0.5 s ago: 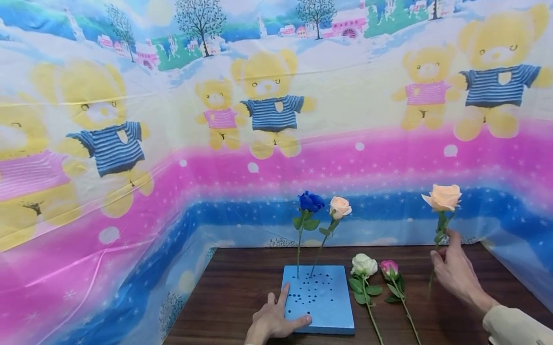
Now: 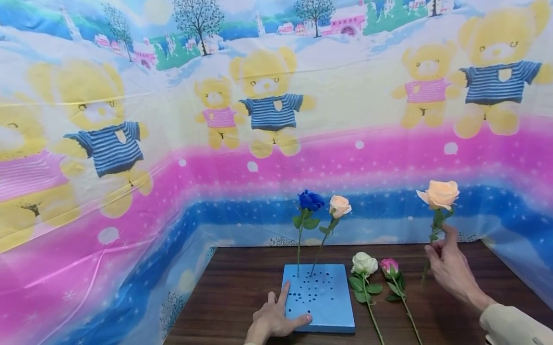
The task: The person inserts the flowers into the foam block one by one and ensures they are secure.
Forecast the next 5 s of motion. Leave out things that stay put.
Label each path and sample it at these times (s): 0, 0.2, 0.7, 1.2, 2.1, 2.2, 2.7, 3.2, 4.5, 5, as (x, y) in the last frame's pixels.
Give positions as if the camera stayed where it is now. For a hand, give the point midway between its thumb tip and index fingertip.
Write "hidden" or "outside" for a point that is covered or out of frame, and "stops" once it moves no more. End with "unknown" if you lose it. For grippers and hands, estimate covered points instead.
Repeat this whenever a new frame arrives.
large peach rose: (437, 219) (435, 220) (421, 219) (395, 220) (363, 222) (360, 222) (350, 224) (346, 226) stops
right hand: (420, 231) (416, 231) (401, 231) (377, 230) (346, 234) (343, 233) (334, 233) (331, 235) (338, 234) (348, 233)

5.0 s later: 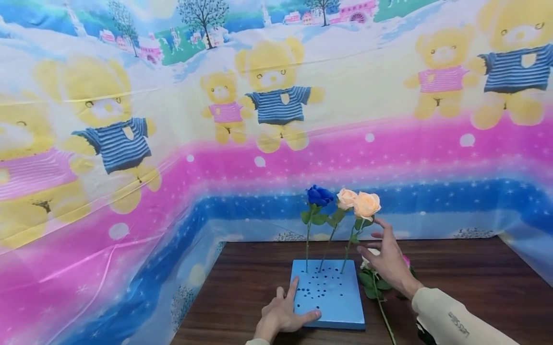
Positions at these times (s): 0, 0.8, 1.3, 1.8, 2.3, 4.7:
right hand: (357, 229) (395, 221) (405, 225) (403, 245) (402, 284) unknown

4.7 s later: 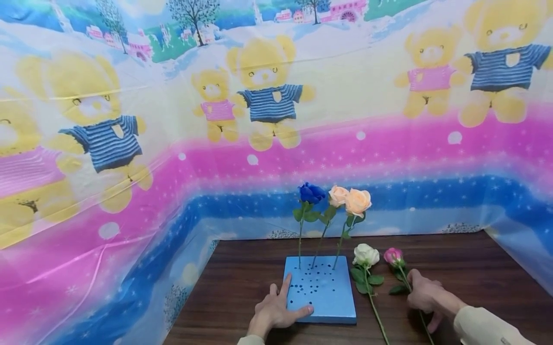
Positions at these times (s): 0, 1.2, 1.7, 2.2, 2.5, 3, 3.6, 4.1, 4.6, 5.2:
pink rose: hidden (404, 248) (409, 230) (415, 220) (419, 220) (416, 217) (395, 217) (380, 217) (369, 218) (344, 223)

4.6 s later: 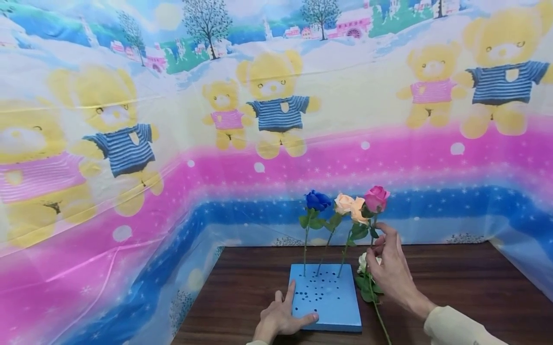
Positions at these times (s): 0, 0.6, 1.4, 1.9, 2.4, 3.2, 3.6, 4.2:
pink rose: (374, 224) (350, 230) (331, 234) (323, 236) (315, 239) (307, 242) stops
right hand: (362, 232) (341, 237) (323, 240) (314, 242) (306, 244) (299, 247) (301, 248) (300, 251)

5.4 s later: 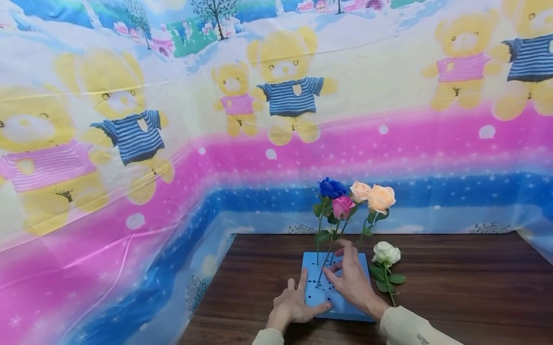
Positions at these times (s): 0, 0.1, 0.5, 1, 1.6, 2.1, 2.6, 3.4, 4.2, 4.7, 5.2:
white rose: (386, 276) (386, 276) (386, 276) (386, 276) (386, 276) (386, 276) (386, 276) (386, 276) (406, 283) (414, 283) (415, 279)
right hand: (321, 251) (322, 251) (324, 252) (329, 249) (349, 241) (384, 240) (391, 254) (383, 291) (391, 292) (394, 295) (394, 283)

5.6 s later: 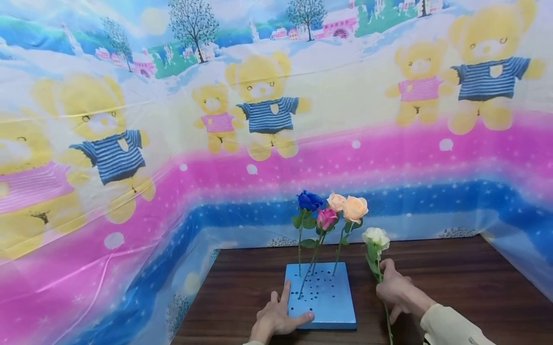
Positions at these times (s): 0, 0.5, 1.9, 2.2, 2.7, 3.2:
white rose: (378, 263) (380, 235) (374, 225) (362, 225) (343, 230) (333, 233)
right hand: (372, 274) (373, 251) (361, 239) (351, 240) (340, 245) (333, 248)

